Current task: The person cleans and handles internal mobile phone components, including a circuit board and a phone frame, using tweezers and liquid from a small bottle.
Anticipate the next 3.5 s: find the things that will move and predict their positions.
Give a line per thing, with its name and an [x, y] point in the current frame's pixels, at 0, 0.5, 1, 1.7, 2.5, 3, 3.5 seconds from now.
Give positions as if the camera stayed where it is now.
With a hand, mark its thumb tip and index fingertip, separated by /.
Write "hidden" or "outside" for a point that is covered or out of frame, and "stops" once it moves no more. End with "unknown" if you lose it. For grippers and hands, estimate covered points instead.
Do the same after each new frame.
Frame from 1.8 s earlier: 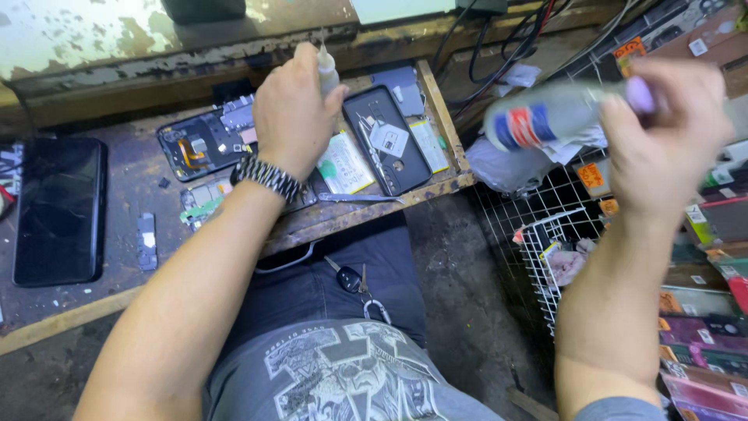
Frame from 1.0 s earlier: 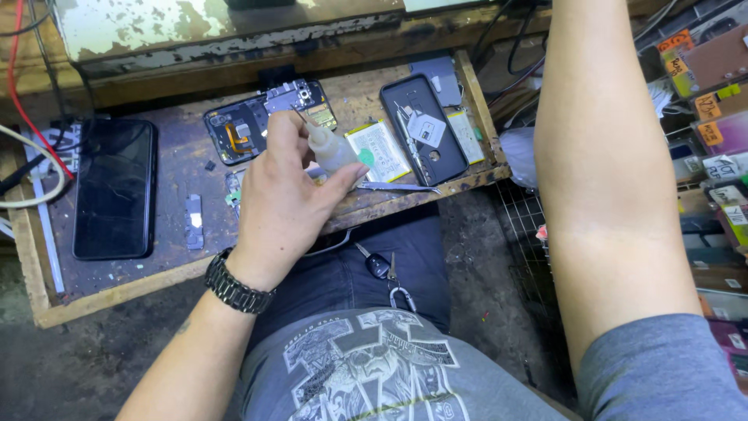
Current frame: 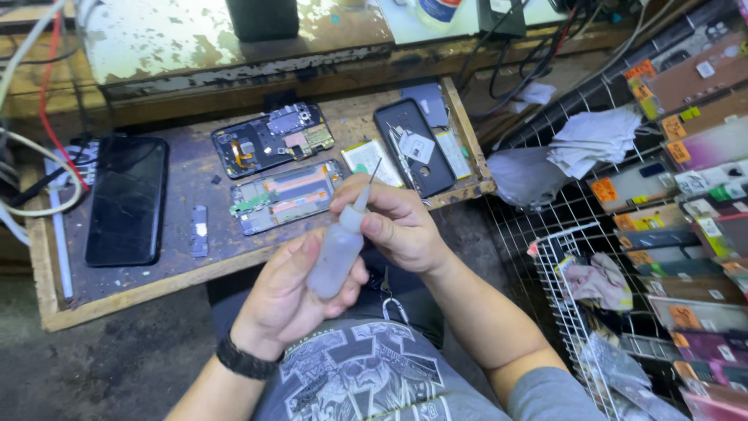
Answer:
small translucent squeeze bottle: [334, 260] [326, 242] [338, 256] [343, 279] [329, 260] [324, 265] [317, 241]
needle-tip nozzle cap: [355, 213] [355, 206] [368, 216] [383, 204] [353, 17] stops
small white dropper plug: hidden hidden hidden [366, 246] [342, 236] [341, 250] [338, 229]
left hand: [308, 241]/[347, 245] [305, 251]/[310, 228] [324, 258]/[324, 241] [315, 272]/[340, 266] [327, 289]/[323, 250] [327, 286]/[312, 247] [315, 267]/[293, 232]
right hand: [369, 217]/[340, 205] [365, 213]/[345, 200] [377, 224]/[358, 211] [389, 210]/[372, 192] [365, 50]/[370, 33] [344, 250]/[366, 243] [340, 234]/[363, 232]

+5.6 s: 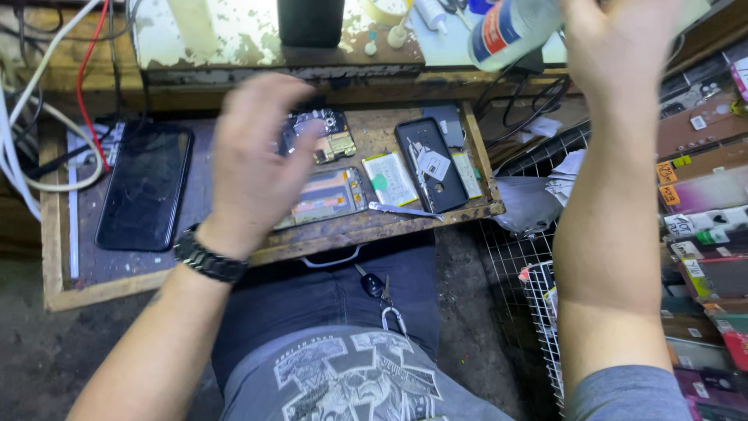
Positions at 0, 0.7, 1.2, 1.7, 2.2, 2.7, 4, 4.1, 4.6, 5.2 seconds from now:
small translucent squeeze bottle: [194, 23] [194, 23] [194, 23] [194, 23] [194, 23] [194, 23] [439, 268] [446, 267] [455, 262] [459, 260]
glass bottle with red and blue label: [520, 26] [395, 333] [387, 338] [394, 317] [414, 294] [467, 252] [523, 254] [528, 255] [540, 253] [548, 250]
purple bottle cap: hidden [424, 305] [426, 313] hidden hidden hidden [557, 253] [562, 254] [573, 256] [578, 255]
left hand: [316, 129]/[304, 94] [420, 373]/[403, 286] [399, 378]/[389, 301] [410, 352]/[394, 278] [426, 336]/[419, 260] [225, 55]/outside [442, 289]/[446, 251] [449, 290]/[452, 253] [456, 284]/[460, 247] [457, 282]/[461, 247]
right hand: [577, 4]/outside [406, 327]/[413, 283] [417, 328]/[413, 300] [439, 274]/[432, 257] [388, 335]/[414, 259] [435, 268]/[474, 228] [505, 259]/[542, 233] [515, 259]/[548, 234] [527, 257]/[557, 234] [527, 254]/[559, 231]

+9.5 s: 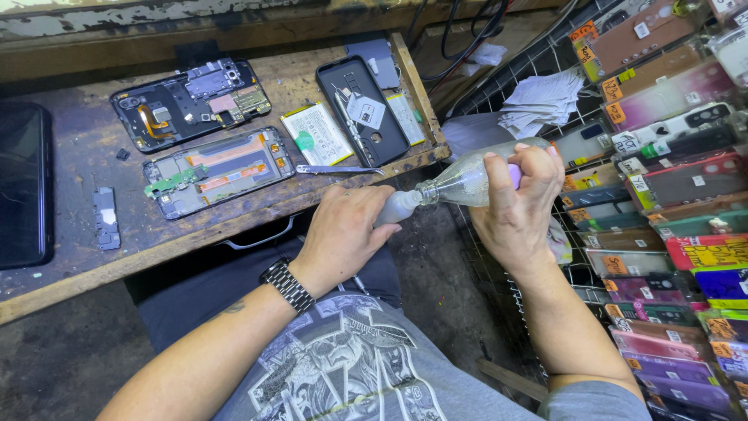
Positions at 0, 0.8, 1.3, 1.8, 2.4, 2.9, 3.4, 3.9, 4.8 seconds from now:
small translucent squeeze bottle: [397, 207] [397, 207] [397, 206] [397, 208] [397, 208] [399, 208] [388, 207] outside hidden
glass bottle with red and blue label: [475, 177] [474, 177] [473, 176] [473, 177] [473, 178] [473, 179] [445, 190] [445, 198] [424, 221]
left hand: [397, 231]/[392, 194] [397, 231]/[391, 194] [397, 231]/[392, 194] [396, 232]/[391, 195] [396, 233]/[390, 197] [396, 234]/[391, 195] [393, 232]/[387, 190] [51, 9]/outside [346, 259]/[339, 188]
right hand: [470, 182]/[489, 153] [470, 182]/[488, 153] [465, 182]/[488, 153] [472, 181]/[488, 155] [471, 182]/[489, 156] [474, 182]/[488, 156] [434, 214]/[458, 163] [423, 223]/[455, 176] [406, 254]/[419, 194]

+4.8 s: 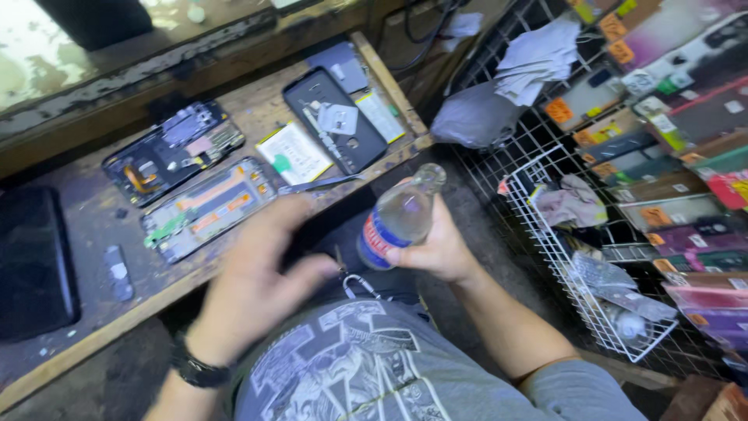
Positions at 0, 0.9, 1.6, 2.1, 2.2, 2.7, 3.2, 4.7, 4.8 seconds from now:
glass bottle with red and blue label: [401, 219] [403, 266] [408, 282] [512, 212] [565, 200] [573, 169] [540, 179] [526, 158] [526, 158]
purple bottle cap: hidden [439, 212] [446, 238] [587, 187] [605, 181] [609, 163] [559, 163] [545, 132] [545, 132]
left hand: [326, 272]/[301, 208] [421, 311]/[400, 242] [417, 316]/[395, 246] [392, 289]/[377, 223] [374, 283]/[364, 232] [381, 290]/[372, 252] [360, 301]/[354, 262] outside [1, 90]/outside
right hand: [388, 255]/[393, 192] [411, 239]/[425, 205] [415, 238]/[428, 227] [553, 187]/[553, 176] [604, 182]/[605, 175] [607, 156]/[613, 153] [542, 171]/[566, 154] [189, 6]/[177, 1] [182, 2]/outside

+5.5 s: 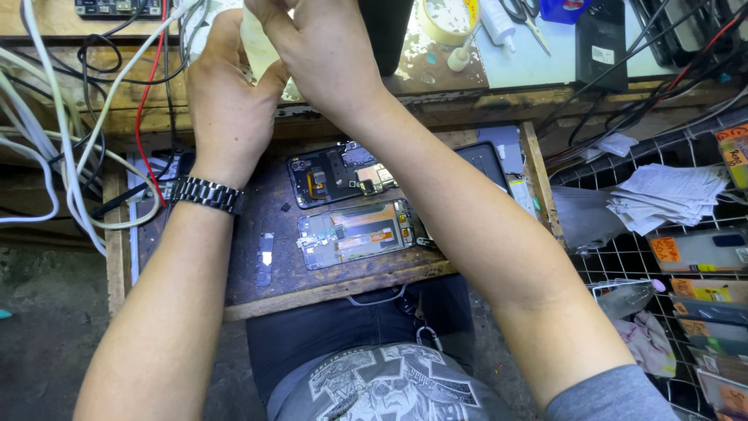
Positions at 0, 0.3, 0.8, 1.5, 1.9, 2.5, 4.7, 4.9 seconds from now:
small translucent squeeze bottle: [259, 47] [259, 48] [272, 52] [345, 168] [369, 217] [375, 246] hidden hidden
needle-tip nozzle cap: [459, 56] [459, 56] [459, 56] [375, 138] [389, 192] [391, 216] hidden hidden
left hand: [288, 62]/[262, 26] [290, 65]/[259, 32] [302, 68]/[272, 33] [367, 187]/[345, 141] [389, 234]/[369, 187] [397, 259]/[381, 211] [367, 251]/[359, 224] [344, 263]/[337, 237]
right hand: outside outside/[268, 3] [468, 42]/[499, 20] [384, 154]/[393, 107] [394, 206]/[400, 164] [443, 247]/[439, 193] unknown

